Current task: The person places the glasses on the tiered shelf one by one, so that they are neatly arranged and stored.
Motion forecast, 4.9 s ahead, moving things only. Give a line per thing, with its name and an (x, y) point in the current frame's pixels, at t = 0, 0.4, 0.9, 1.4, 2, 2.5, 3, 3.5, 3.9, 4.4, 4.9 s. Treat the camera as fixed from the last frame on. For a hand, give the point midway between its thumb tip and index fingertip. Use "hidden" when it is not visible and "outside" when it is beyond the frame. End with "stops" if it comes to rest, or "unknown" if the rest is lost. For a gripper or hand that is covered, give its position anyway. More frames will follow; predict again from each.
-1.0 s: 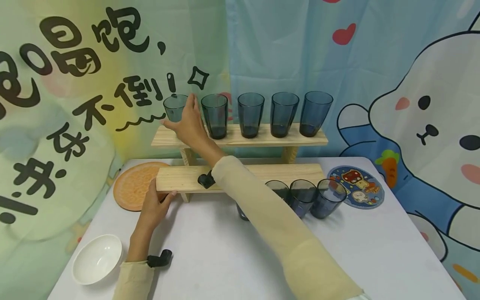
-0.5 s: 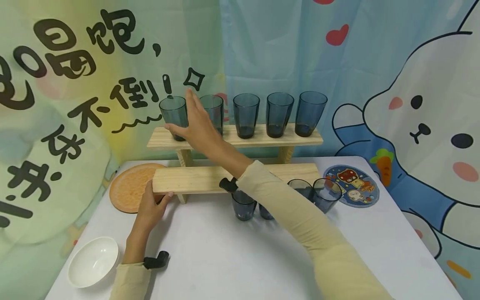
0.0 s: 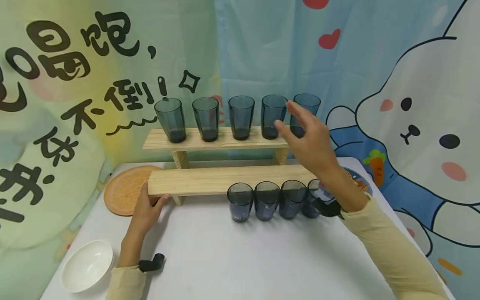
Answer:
blue-gray drinking glass: (312, 200) (312, 200) (319, 198) (319, 198) (319, 197) (320, 198) (332, 174) (314, 160) (309, 160) stops
right hand: (286, 116) (332, 167) (325, 188) (324, 190) (325, 190) (326, 189) (336, 166) (319, 152) (313, 151) stops

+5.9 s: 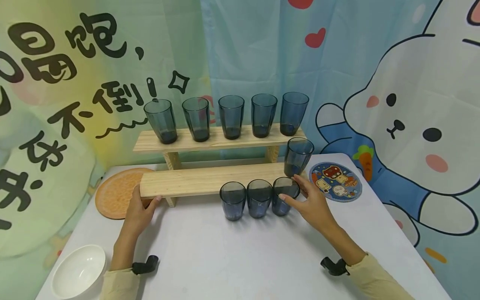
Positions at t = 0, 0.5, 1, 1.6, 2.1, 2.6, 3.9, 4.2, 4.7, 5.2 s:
blue-gray drinking glass: (284, 197) (284, 196) (284, 196) (289, 183) (281, 157) (265, 158) stops
right hand: (293, 183) (289, 186) (289, 186) (294, 172) (285, 145) (269, 145) (267, 147) (268, 147) (272, 162) (262, 184)

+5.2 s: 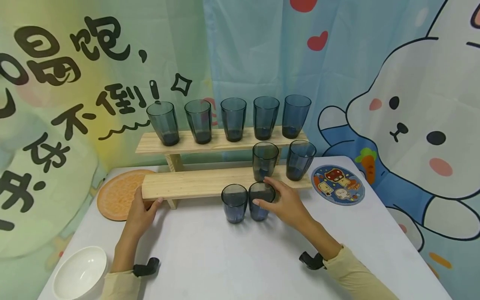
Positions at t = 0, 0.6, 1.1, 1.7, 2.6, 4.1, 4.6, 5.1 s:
blue-gray drinking glass: (260, 202) (261, 202) (260, 202) (260, 201) (265, 176) (223, 166) stops
right hand: (264, 187) (264, 191) (264, 192) (265, 192) (269, 166) (227, 153) stops

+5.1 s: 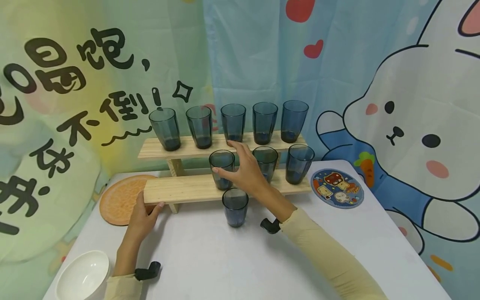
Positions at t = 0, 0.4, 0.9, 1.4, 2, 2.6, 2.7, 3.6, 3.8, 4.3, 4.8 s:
blue-gray drinking glass: (235, 208) (235, 208) (235, 208) (235, 208) (235, 207) (234, 207) (232, 208) (200, 193) (191, 187) (178, 175) (177, 174)
right hand: (228, 154) (235, 169) (238, 192) (238, 196) (238, 197) (238, 197) (236, 198) (203, 183) (193, 177) (182, 164) (181, 163)

